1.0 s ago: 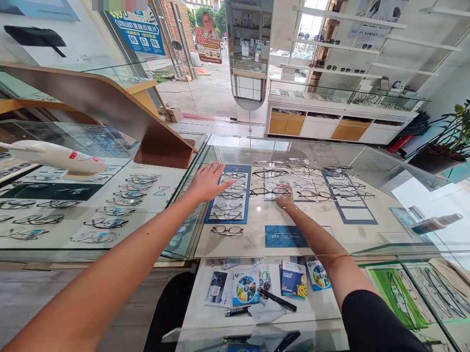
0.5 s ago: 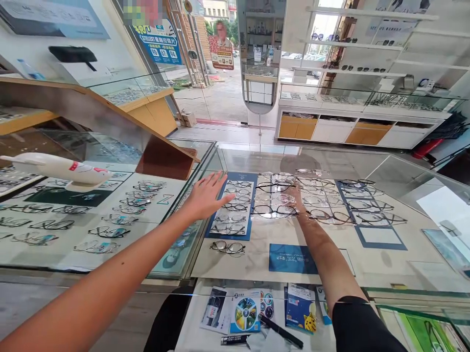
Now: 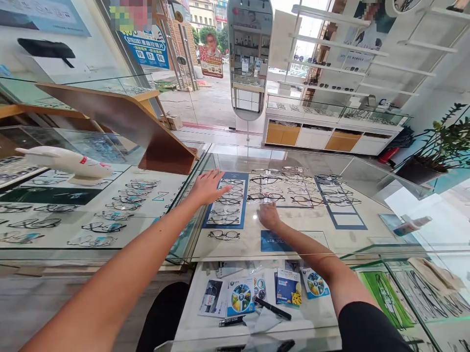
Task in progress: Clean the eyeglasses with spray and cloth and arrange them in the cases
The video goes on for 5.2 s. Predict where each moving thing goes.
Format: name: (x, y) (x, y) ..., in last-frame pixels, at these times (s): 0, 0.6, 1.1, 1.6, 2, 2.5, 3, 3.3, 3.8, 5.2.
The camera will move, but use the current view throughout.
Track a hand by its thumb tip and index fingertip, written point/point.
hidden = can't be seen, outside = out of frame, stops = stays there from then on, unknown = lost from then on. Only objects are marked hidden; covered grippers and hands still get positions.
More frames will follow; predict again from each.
thin dark-framed eyeglasses: (264, 203) (228, 266) (258, 158) (259, 164) (264, 166) stops
beige cleaning cloth: (435, 275) (435, 275) (435, 275) (435, 275) (435, 275) (435, 275) (435, 275) (435, 273) (392, 295) (257, 228)
left hand: (231, 186)/(223, 172) (234, 184)/(226, 170) (233, 185)/(225, 171) (233, 185)/(226, 171) (234, 185)/(227, 171) (234, 181)/(225, 168) (233, 178)/(224, 168) (224, 186)/(221, 189) (252, 309)/(222, 310) (266, 218)/(261, 214)
right hand: (256, 216)/(255, 208) (239, 293)/(235, 269) (260, 161)/(261, 162) (258, 166)/(261, 168) (291, 180)/(286, 182) (363, 233)/(378, 254) (432, 263)/(430, 249) (439, 261)/(432, 257) (393, 262)/(385, 262) (264, 230)/(259, 221)

